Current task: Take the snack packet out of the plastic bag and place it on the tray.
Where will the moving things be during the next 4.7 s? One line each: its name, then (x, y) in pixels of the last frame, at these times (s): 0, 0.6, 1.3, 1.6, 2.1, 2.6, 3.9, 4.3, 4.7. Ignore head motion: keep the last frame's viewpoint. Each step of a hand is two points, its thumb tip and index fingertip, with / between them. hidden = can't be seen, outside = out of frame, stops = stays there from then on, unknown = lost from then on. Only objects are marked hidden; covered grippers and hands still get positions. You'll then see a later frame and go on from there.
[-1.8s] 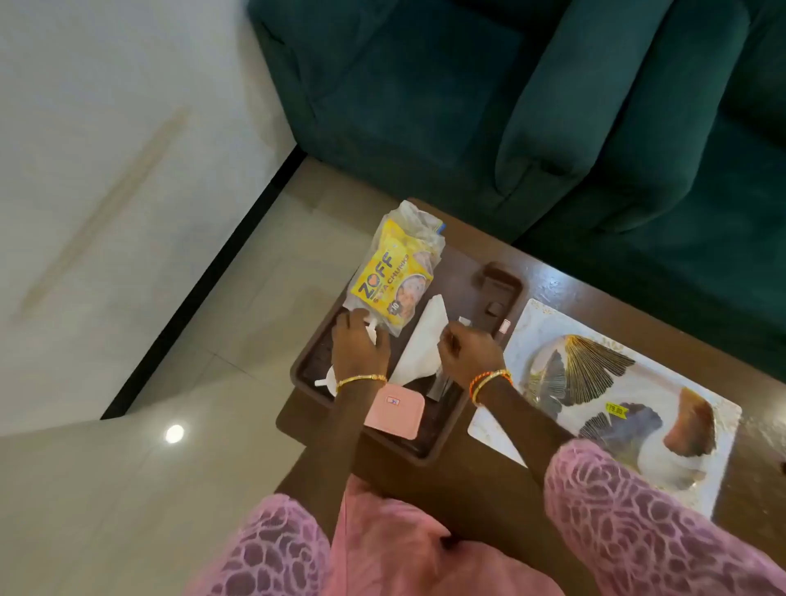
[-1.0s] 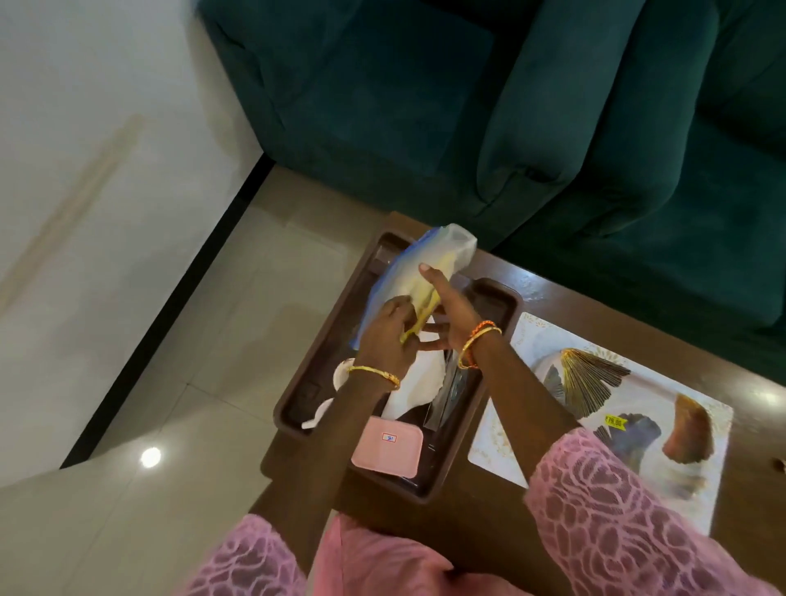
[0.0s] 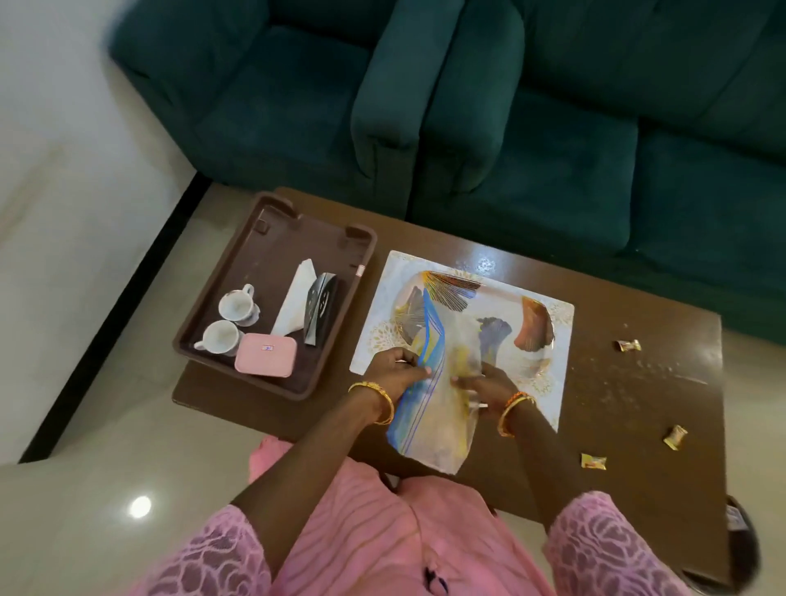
clear zip bag with blue seal: (436, 381) (467, 417) (439, 442) (458, 446) (447, 457) (409, 466) (497, 388) stops
yellow ZOFF snack packet: (457, 375) (467, 422) (436, 439) (433, 434) (428, 446) (484, 451) (541, 328) (534, 323) (535, 318)
yellow ZOFF snack packet: hidden hidden (419, 460) (414, 458) (406, 457) (399, 455) (485, 408) stops
left hand: (429, 375)/(419, 369) (460, 421)/(444, 420) (390, 424)/(388, 423) (399, 427)/(394, 427) (382, 429)/(378, 428) (387, 405)/(385, 401) (460, 360)/(452, 357) stops
right hand: (451, 383)/(454, 372) (483, 404)/(486, 412) (484, 425)/(477, 408) (426, 422)/(423, 413) (432, 429)/(427, 425) (509, 436)/(497, 412) (559, 309)/(559, 313) (554, 302)/(558, 308) (557, 300)/(558, 305)

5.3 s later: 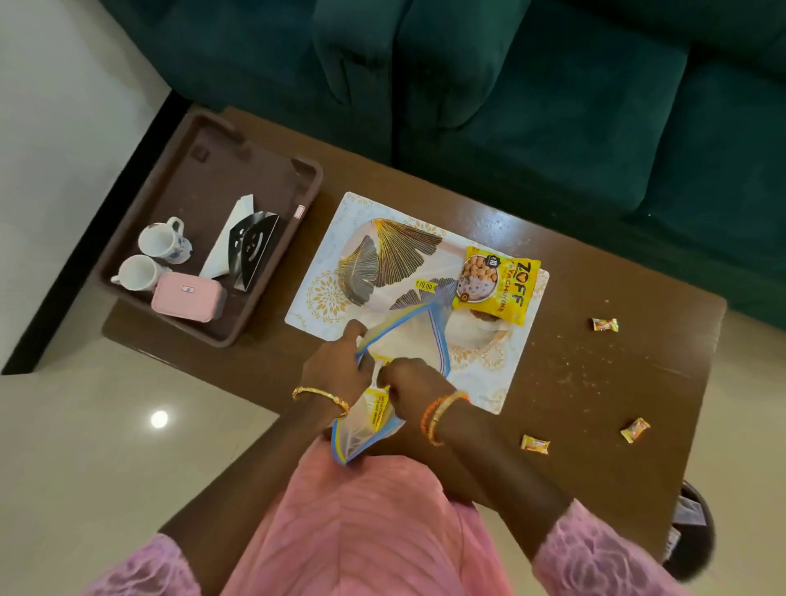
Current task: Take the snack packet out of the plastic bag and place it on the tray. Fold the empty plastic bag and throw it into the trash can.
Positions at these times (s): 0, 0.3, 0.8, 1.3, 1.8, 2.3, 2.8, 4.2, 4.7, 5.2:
clear zip bag with blue seal: (395, 362) (367, 417) (327, 423) (325, 417) (317, 411) (363, 392) (374, 384) (385, 390) (362, 403) (325, 402)
yellow ZOFF snack packet: (376, 406) (349, 421) (330, 402) (331, 405) (333, 409) (527, 390) (492, 331) (481, 324) (475, 329) (475, 329)
left hand: (366, 351)/(363, 332) (347, 371)/(350, 356) (311, 369)/(318, 349) (298, 370)/(301, 346) (303, 358)/(306, 359) (326, 344)/(333, 326) (335, 334)/(339, 312) (353, 347)/(353, 331) (344, 355)/(356, 341) (335, 351)/(333, 347)
right hand: (396, 385)/(384, 375) (350, 396)/(350, 375) (318, 445)/(335, 420) (315, 382)/(318, 371) (371, 412)/(368, 394) (569, 406)/(557, 405) (520, 339)/(522, 335) (449, 350)/(456, 317) (436, 406)/(435, 348) (381, 397)/(373, 371)

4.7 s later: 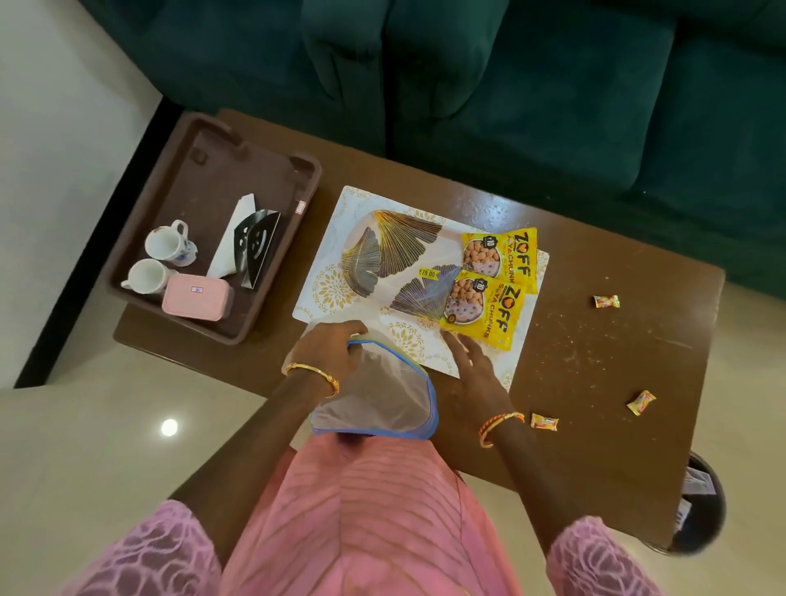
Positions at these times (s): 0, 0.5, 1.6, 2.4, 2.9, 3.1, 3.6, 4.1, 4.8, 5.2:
clear zip bag with blue seal: (375, 387) (342, 385) (325, 366) (317, 405) (308, 427) (317, 391) (330, 392) (318, 393) (365, 414) (426, 444)
left hand: (354, 342)/(365, 328) (347, 337)/(344, 334) (238, 322)/(246, 297) (253, 405)/(256, 365) (260, 406)/(282, 399) (305, 386)/(309, 371) (293, 371)/(302, 323) (289, 414)/(299, 344) (346, 411)/(348, 398) (400, 432)/(409, 413)
right hand: (447, 387)/(442, 331) (394, 379)/(385, 354) (413, 341)/(407, 325) (383, 400)/(396, 392) (357, 358)/(377, 341) (384, 343)/(453, 335) (356, 409)/(396, 387) (320, 423)/(359, 375) (387, 408)/(410, 404) (439, 476)/(453, 456)

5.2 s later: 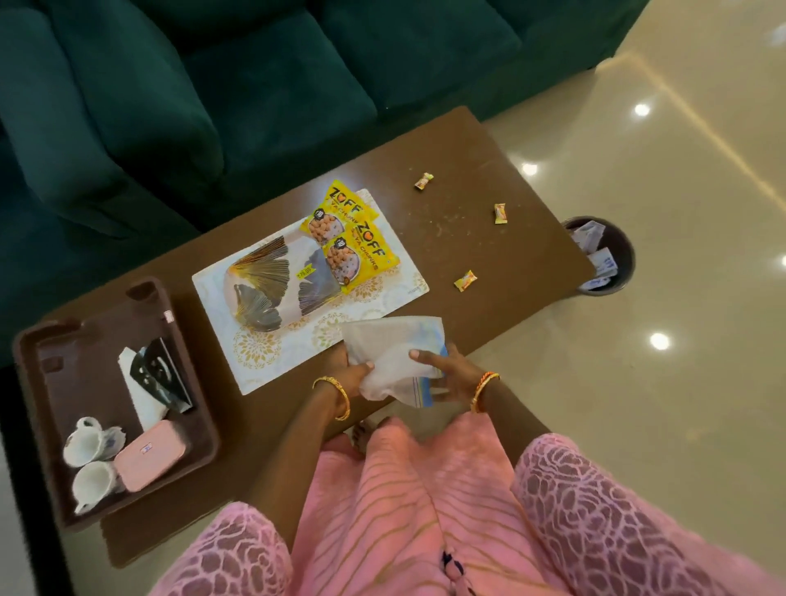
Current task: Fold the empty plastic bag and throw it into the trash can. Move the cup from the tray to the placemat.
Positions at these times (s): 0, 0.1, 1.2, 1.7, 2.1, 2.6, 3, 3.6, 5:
clear zip bag with blue seal: (395, 356) (431, 352) (618, 247) (594, 261) (583, 260) (586, 259) (586, 259) (586, 259) hidden
left hand: (372, 367)/(368, 353) (411, 357)/(405, 344) (612, 262)/(599, 255) (589, 272)/(577, 267) (586, 277)/(575, 273) (602, 236)/(590, 231) (575, 249)/(556, 230) (415, 345)/(384, 330) (100, 509)/(71, 491)
right hand: (408, 355)/(419, 345) (449, 366)/(450, 350) (639, 264)/(651, 257) (605, 270)/(607, 268) (594, 277)/(597, 267) (621, 244)/(621, 240) (600, 238)/(601, 219) (451, 327)/(447, 300) (101, 415)/(79, 415)

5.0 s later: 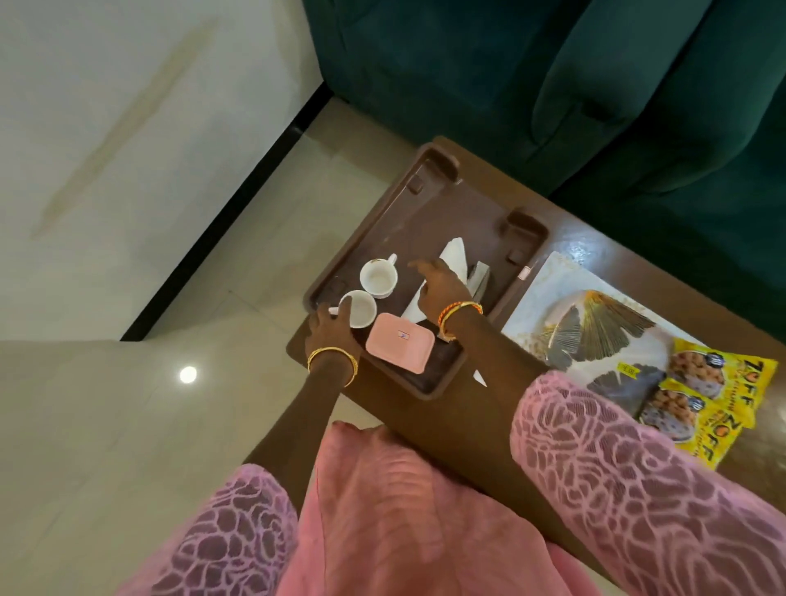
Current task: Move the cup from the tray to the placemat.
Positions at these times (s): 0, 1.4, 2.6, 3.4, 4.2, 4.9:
small white cup: (357, 308) (371, 288) (593, 405) (646, 396) (675, 369) (669, 370)
small white cup: (378, 278) (446, 258) (655, 407) hidden (664, 412) (639, 402)
left hand: (346, 340)/(344, 300) (361, 299)/(368, 309) (589, 403)/(573, 417) (636, 385)/(614, 394) (664, 388)/(645, 373) (632, 393)/(639, 378)
right hand: (428, 293)/(412, 267) (453, 272)/(445, 285) (656, 417)/(635, 417) (673, 394)/(680, 388) (697, 379)/(678, 388) (688, 376)/(687, 384)

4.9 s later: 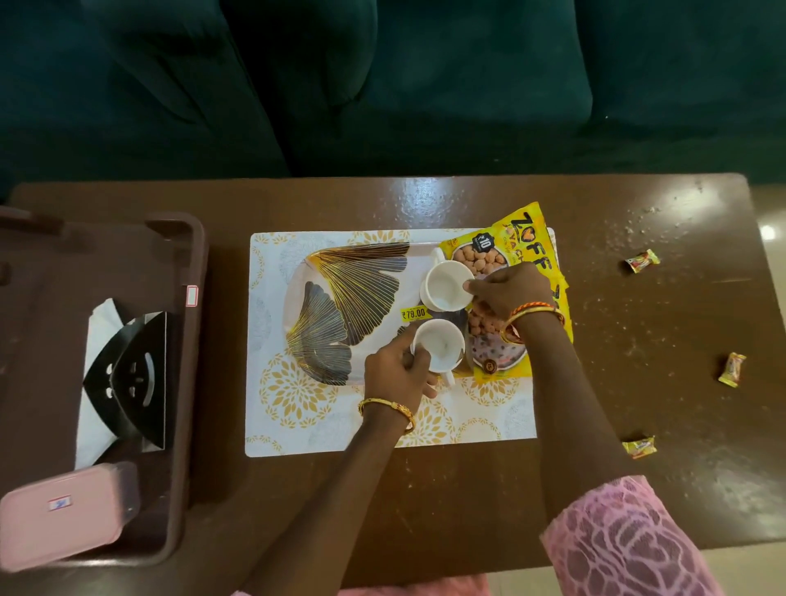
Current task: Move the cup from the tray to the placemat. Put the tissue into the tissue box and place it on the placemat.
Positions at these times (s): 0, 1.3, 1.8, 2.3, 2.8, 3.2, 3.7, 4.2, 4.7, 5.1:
folded white tissue: (96, 375) (96, 375) (96, 375) (96, 375) (96, 375) (122, 357) (19, 364) (26, 370) (124, 296) outside
shiny metal tissue holder: (130, 380) (130, 380) (130, 380) (130, 380) (130, 380) (130, 380) (130, 380) (127, 376) (124, 372) (99, 363)
left hand: (420, 344)/(422, 318) (428, 336)/(423, 326) (334, 428)/(338, 416) (174, 504)/(178, 462) (55, 443)/(57, 424) (117, 390)/(102, 389) (17, 385)/(26, 364) (11, 397)/(7, 381) (150, 399)/(133, 391) (73, 393)/(73, 361)
right hand: (465, 281)/(475, 287) (500, 295)/(497, 294) (426, 375)/(411, 398) (224, 433)/(227, 447) (73, 414)/(135, 375) (92, 389)/(149, 351) outside/(37, 324) (8, 366)/(44, 342) (97, 297)/(134, 277) outside

